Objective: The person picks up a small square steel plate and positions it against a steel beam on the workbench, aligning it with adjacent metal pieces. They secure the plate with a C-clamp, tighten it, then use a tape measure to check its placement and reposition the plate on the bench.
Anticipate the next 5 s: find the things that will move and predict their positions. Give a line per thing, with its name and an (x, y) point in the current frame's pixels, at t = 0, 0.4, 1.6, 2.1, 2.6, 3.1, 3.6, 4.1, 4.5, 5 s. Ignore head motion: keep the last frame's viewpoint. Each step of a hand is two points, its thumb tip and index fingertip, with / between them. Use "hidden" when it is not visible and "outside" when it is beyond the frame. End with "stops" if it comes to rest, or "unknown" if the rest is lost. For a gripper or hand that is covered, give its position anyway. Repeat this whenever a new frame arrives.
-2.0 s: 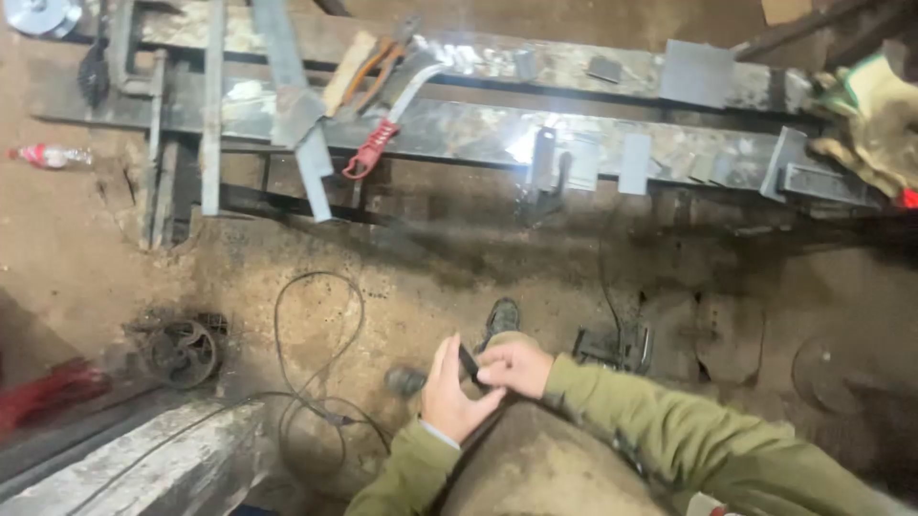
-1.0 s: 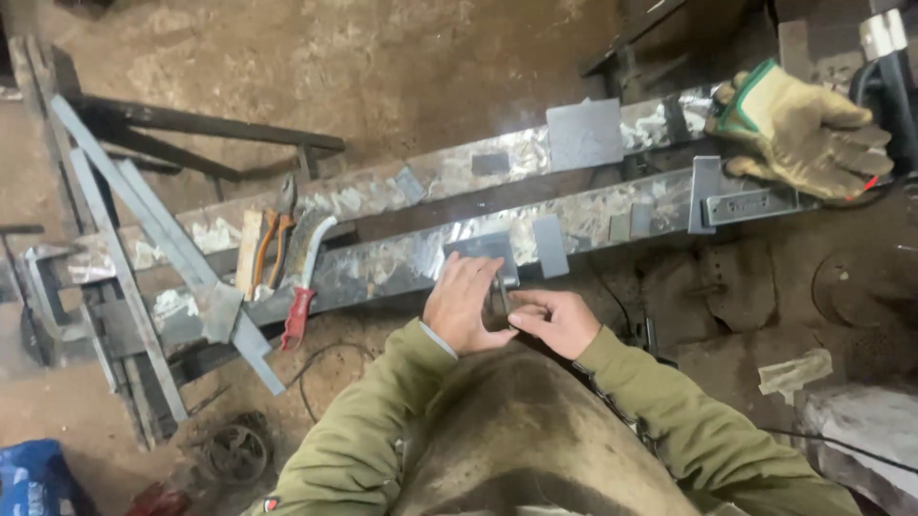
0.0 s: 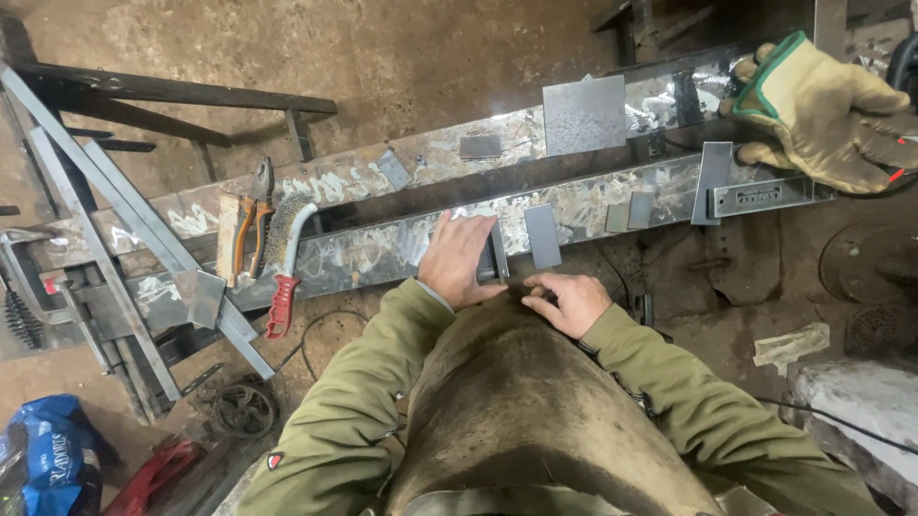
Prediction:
large rectangular steel plate: (584, 115) (584, 115) (584, 115) (584, 115) (584, 115) (584, 115) (584, 115) (589, 111) (591, 123) (461, 309)
left hand: (499, 289)/(493, 215) (500, 288)/(494, 214) (502, 287)/(496, 215) (503, 288)/(497, 214) (504, 288)/(495, 216) (504, 291)/(496, 216) (511, 302)/(487, 214) (434, 277)/(389, 238) (415, 280)/(392, 259) (440, 322)/(449, 304)
right hand: (527, 301)/(530, 282) (526, 301)/(529, 283) (524, 299)/(528, 281) (524, 294)/(523, 264) (522, 295)/(522, 270) (517, 298)/(515, 257) (530, 283)/(531, 251) (617, 157)/(616, 62) (613, 166)/(629, 81) (487, 348)/(499, 252)

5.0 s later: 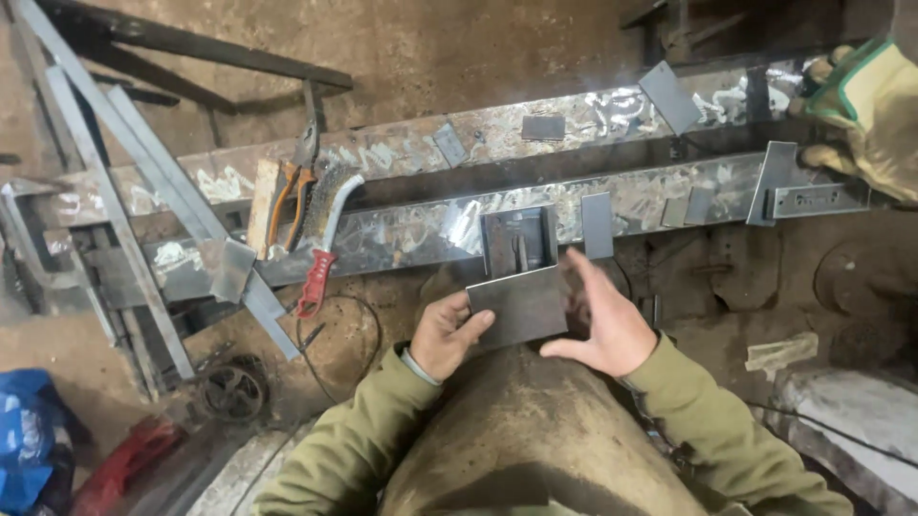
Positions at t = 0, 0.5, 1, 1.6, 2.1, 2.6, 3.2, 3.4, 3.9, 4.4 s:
large rectangular steel plate: (518, 307) (520, 265) (523, 261) (524, 260) (525, 262) (524, 265) stops
left hand: (490, 317)/(499, 300) (485, 271)/(474, 248) (486, 262)/(478, 237) (486, 260)/(480, 232) (486, 258)/(481, 231) (485, 258)/(480, 233) (485, 258)/(480, 231) (485, 258)/(480, 232) (486, 261)/(478, 235) (482, 268)/(473, 244)
right hand: (544, 350)/(574, 253) (560, 268)/(564, 248) (563, 265)/(564, 248) (565, 264)/(565, 245) (567, 263)/(567, 245) (566, 264)/(566, 246) (566, 262)/(566, 245) (565, 262)/(565, 245) (565, 262)/(565, 244) (595, 274)/(596, 254)

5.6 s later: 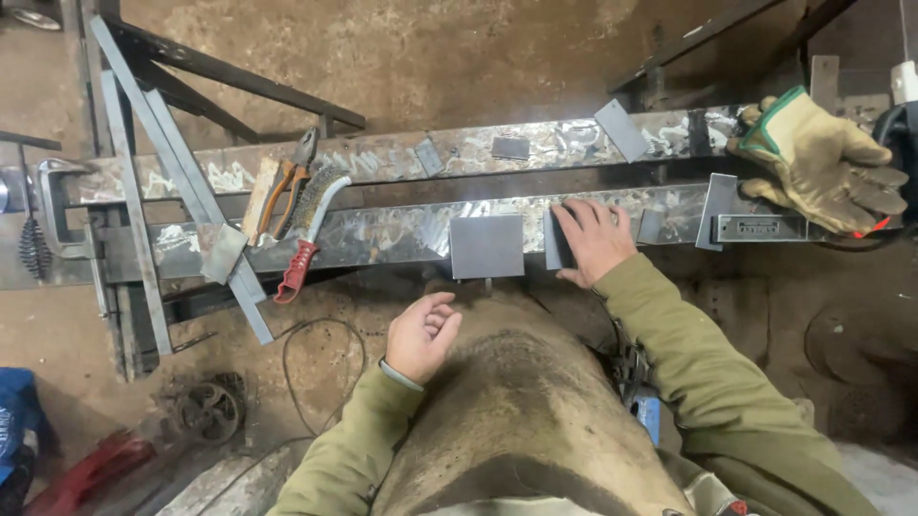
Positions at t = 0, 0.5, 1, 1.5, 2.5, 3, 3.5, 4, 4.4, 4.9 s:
narrow steel plate: (555, 238) (550, 242) (537, 236) (537, 234) (538, 234) (539, 233) (536, 232) (532, 241) stops
narrow steel plate: (621, 130) (621, 130) (621, 130) (621, 130) (621, 130) (621, 130) (621, 130) (621, 130) (628, 120) (543, 240)
left hand: (456, 317)/(450, 296) (471, 325)/(466, 307) (475, 324)/(471, 305) (478, 322)/(471, 304) (482, 323)/(476, 304) (481, 326)/(475, 306) (481, 332)/(473, 309) (476, 330)/(468, 309) (471, 328)/(464, 308) (462, 294)/(457, 262)
right hand: (564, 278)/(558, 205) (553, 281)/(556, 207) (539, 279)/(541, 202) (537, 276)/(539, 199) (537, 276)/(539, 195) (537, 276)/(539, 195) (537, 276)/(541, 194) (564, 252)/(564, 188) (633, 148)/(656, 125) (532, 241)/(546, 232)

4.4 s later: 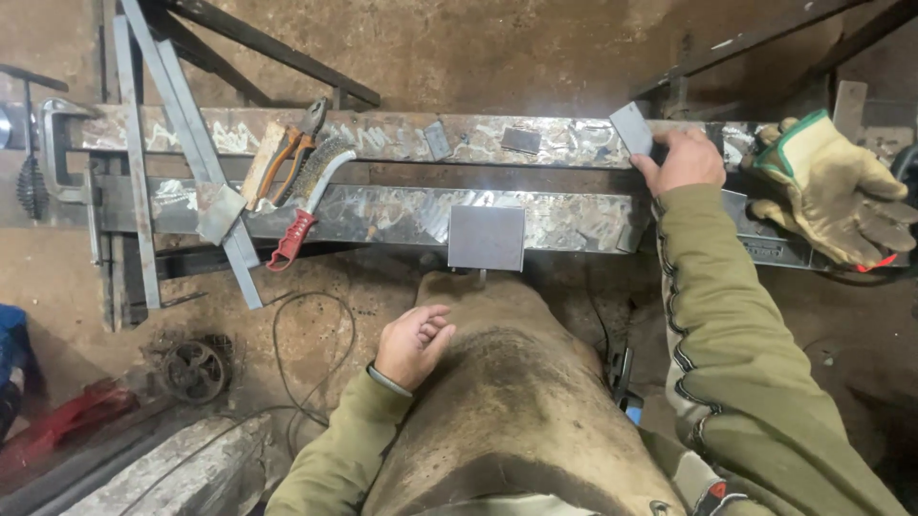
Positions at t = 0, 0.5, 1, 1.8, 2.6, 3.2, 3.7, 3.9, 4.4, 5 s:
narrow steel plate: (633, 130) (508, 252) (388, 270) (418, 248) (444, 233) (434, 209) (432, 237) (438, 262) (449, 274) (452, 275)
left hand: (450, 328)/(445, 308) (442, 294)/(442, 260) (412, 256)/(420, 267) (436, 234)/(438, 246) (440, 252)/(442, 230) (430, 246)/(437, 230) (444, 256)/(444, 236) (446, 244)/(449, 236) (454, 248)/(444, 259) (450, 251)/(448, 267)
right hand: (634, 160)/(659, 138) (517, 246)/(532, 238) (506, 281)/(518, 269) (532, 242)/(529, 234) (538, 244)/(533, 234) (534, 245)/(530, 229) (529, 243)/(536, 226) (534, 236)/(538, 222) (529, 241)/(528, 235) (516, 253)/(524, 230)

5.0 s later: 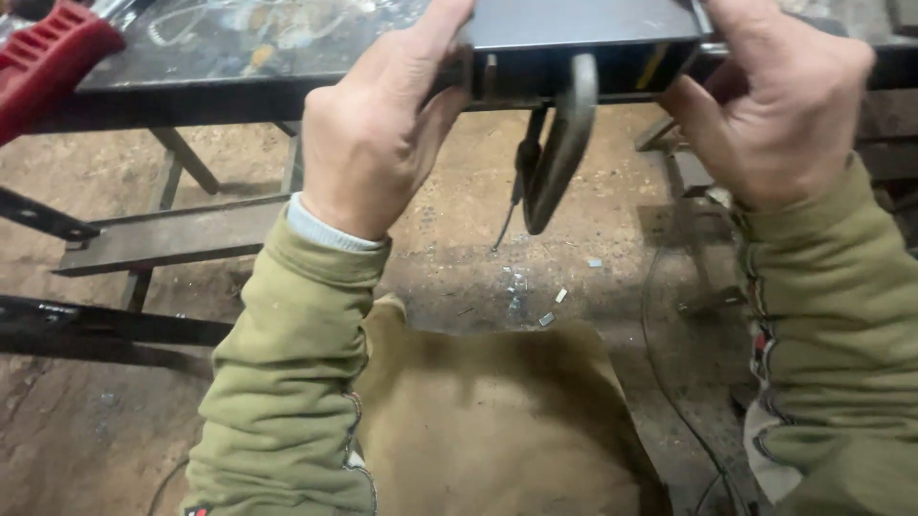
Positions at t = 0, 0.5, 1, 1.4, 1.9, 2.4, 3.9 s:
narrow steel plate: (696, 36) (707, 53) (720, 46) (728, 69) (699, 68) (703, 67) (714, 39)
narrow steel plate: (468, 54) (474, 74) (477, 73) (480, 77) (465, 66) (462, 64) (468, 58)
left hand: (457, 84)/outside (454, 100)/(456, 30) (451, 96)/(460, 33) (443, 116)/(458, 36) (432, 100)/(442, 38) (433, 98)/(441, 38) (470, 115)/(445, 20)
right hand: (652, 81)/outside (655, 84)/(669, 7) (687, 85)/(702, 5) (692, 86)/(693, 36) (689, 87)/(687, 43) (685, 84)/(691, 45) (676, 104)/outside

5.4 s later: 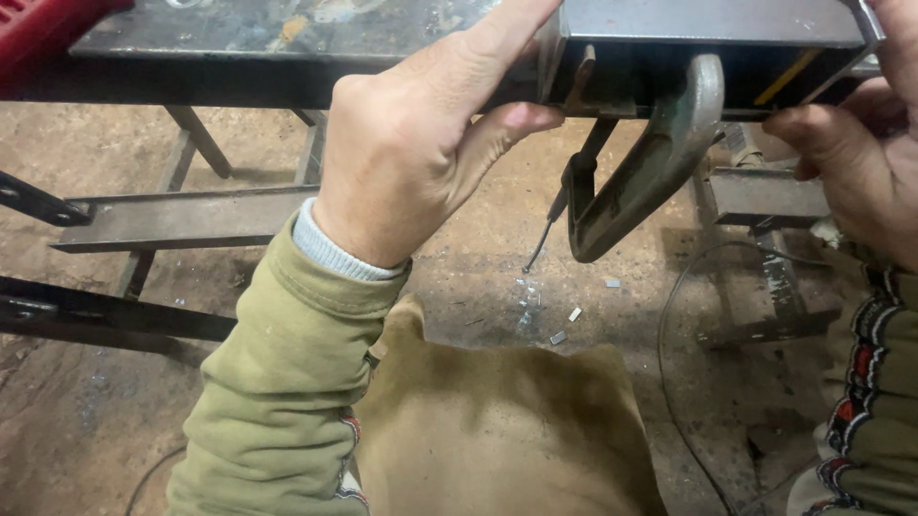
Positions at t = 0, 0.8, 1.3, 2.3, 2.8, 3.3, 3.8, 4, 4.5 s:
narrow steel plate: (853, 46) (854, 47) (858, 66) hidden hidden (870, 60) (822, 59) (824, 62) (828, 65)
narrow steel plate: (552, 50) (548, 55) (534, 68) (544, 70) (557, 76) (558, 54) (552, 22) (552, 23) (544, 30)
left hand: (527, 121)/(532, 4) (523, 129)/(521, 11) (507, 154)/(491, 30) (496, 131)/(495, 38) (508, 144)/(499, 46) (530, 131)/(550, 10) (532, 115)/outside (539, 115)/outside (523, 109)/outside
right hand: (768, 119)/outside (771, 117)/(820, 10) (797, 122)/(801, 149) unknown

